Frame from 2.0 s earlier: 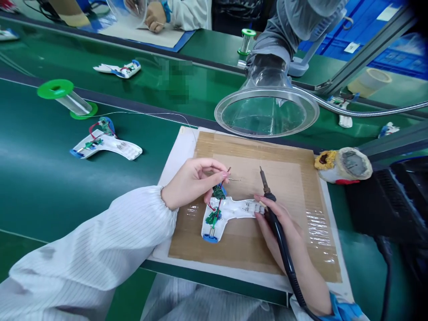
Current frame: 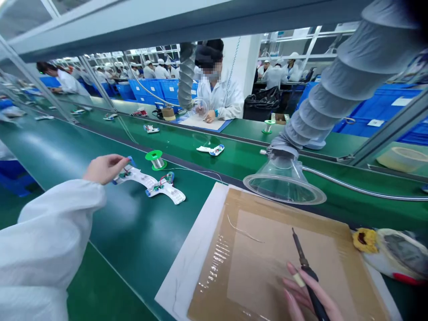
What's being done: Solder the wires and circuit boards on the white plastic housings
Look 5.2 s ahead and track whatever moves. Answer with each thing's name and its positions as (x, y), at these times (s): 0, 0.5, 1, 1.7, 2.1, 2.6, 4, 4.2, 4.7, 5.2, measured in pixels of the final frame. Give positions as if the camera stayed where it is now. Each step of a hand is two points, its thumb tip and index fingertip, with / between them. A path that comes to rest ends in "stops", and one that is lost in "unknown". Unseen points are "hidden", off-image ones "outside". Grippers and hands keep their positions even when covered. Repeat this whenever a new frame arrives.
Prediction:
black soldering iron: hidden hidden (332, 303) outside outside outside outside outside outside outside
white housing with circuit board: (134, 176) (146, 175) stops
white housing with circuit board: (211, 150) (225, 150) (232, 215) (258, 288) (263, 272) stops
thin solder wire: (217, 176) (217, 176) (217, 176) (224, 176) (221, 185) (221, 184) (224, 171) (225, 166) stops
left hand: (139, 155)/(126, 164) (219, 155)/(217, 149) (230, 236)/(238, 232) (255, 228)/(257, 232) (261, 258)/(263, 265) (263, 261)/(265, 267) (250, 214)/(253, 217) (261, 222)/(265, 227) (269, 262)/(267, 270) (266, 264)/(265, 273)

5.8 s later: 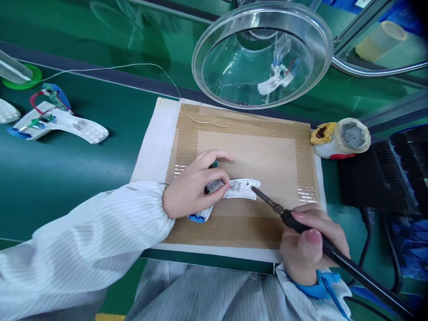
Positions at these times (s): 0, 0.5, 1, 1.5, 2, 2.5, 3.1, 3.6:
black soldering iron: (313, 238) (278, 212) (283, 212) (307, 235) (315, 234) (276, 204) stops
white housing with circuit board: (224, 191) (223, 190) (225, 190) (225, 190) (223, 191) (217, 192) (212, 193) (211, 193)
left hand: (226, 183)/(226, 190) (225, 182)/(226, 189) (227, 181)/(226, 190) (226, 181)/(224, 190) (226, 180)/(224, 190) (225, 182)/(225, 190) (220, 179)/(239, 168) (213, 168)/(227, 165)
right hand: (302, 227)/(284, 213) (250, 195)/(252, 181) (259, 198)/(260, 185) (284, 217)/(269, 211) (313, 228)/(287, 214) (248, 196)/(255, 179) stops

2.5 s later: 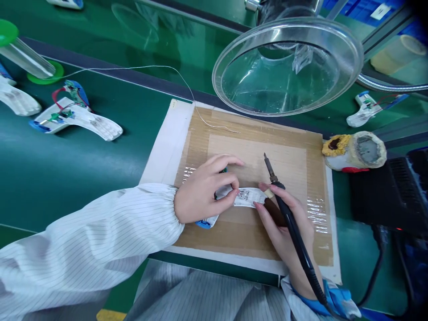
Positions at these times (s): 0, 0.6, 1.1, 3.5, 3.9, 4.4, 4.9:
black soldering iron: (286, 214) (286, 216) (286, 217) (302, 207) (277, 229) (280, 220) (321, 221)
white housing with circuit board: (231, 198) (226, 199) (226, 199) (293, 47) stops
white housing with circuit board: (66, 4) (66, 4) (66, 4) (204, 167) (253, 224) (224, 207) (237, 210)
thin solder wire: (176, 70) (176, 70) (176, 70) (176, 70) (176, 70) (176, 70) (168, 80)
left hand: (235, 187)/(234, 196) (231, 184)/(250, 174) (224, 172)/(238, 170) (144, 213)/(186, 209) (232, 224)/(239, 218) (229, 150)/(225, 155) (236, 177)/(239, 180)
right hand: (256, 203)/(265, 186) (257, 203)/(264, 188) (257, 201)/(262, 187) (269, 209)/(290, 191) (251, 219)/(259, 199) (252, 207)/(258, 188) (293, 205)/(296, 191)

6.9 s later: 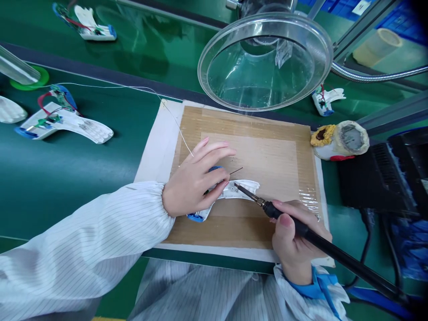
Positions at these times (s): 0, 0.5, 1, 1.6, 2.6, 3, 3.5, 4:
black soldering iron: (301, 229) (300, 232) (310, 213) (267, 210) (299, 228) (306, 219) (271, 209) (268, 207)
thin solder wire: (161, 99) (162, 102) (164, 84) stops
left hand: (222, 178)/(224, 184) (224, 184)/(227, 190) (239, 169)/(230, 174) (226, 165)/(221, 176) (223, 182)/(223, 188) (223, 181)/(223, 188) stops
right hand: (274, 213)/(270, 206) (278, 217)/(268, 212) (288, 204)/(292, 186) (248, 195)/(244, 180) (277, 215)/(269, 208) (299, 220)/(288, 199) (248, 194)/(249, 176) (247, 195)/(249, 174)

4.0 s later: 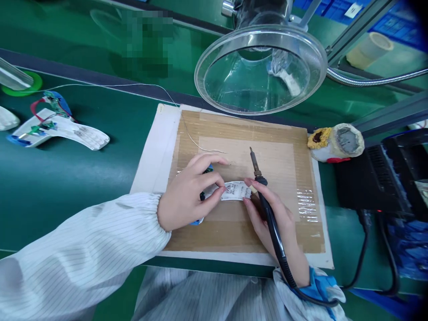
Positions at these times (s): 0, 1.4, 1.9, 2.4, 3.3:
black soldering iron: (267, 211) (281, 211) hidden hidden (317, 231)
white housing with circuit board: (59, 128) (59, 128) (59, 128) (215, 192) (231, 189)
thin solder wire: (164, 89) (164, 89) (164, 89) (164, 89) (158, 109)
left hand: (221, 183)/(222, 192) (219, 180)/(220, 175) (72, 89)/(83, 87) (210, 194)/(218, 181) (227, 180)/(228, 186)
right hand: (246, 199)/(248, 179) (244, 204)/(264, 183) unknown

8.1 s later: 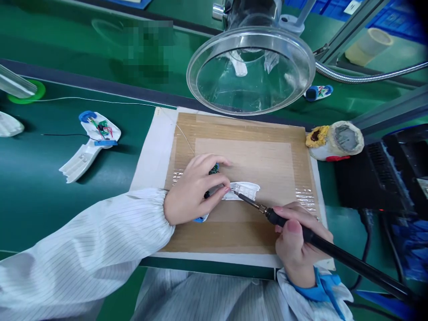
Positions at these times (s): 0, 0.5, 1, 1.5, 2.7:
black soldering iron: (302, 232) (302, 216) (274, 213) (299, 221) (305, 224)
thin solder wire: (159, 109) (160, 109) (160, 109) (162, 109) (161, 93)
left hand: (225, 185)/(226, 191) (226, 185)/(226, 191) (227, 185)/(226, 190) (228, 183)/(228, 190) (200, 146)/(202, 138)
right hand: (282, 218)/(268, 213) (280, 209)/(275, 193) (249, 196)/(246, 183) (273, 209)/(266, 195) (259, 212)/(283, 192)

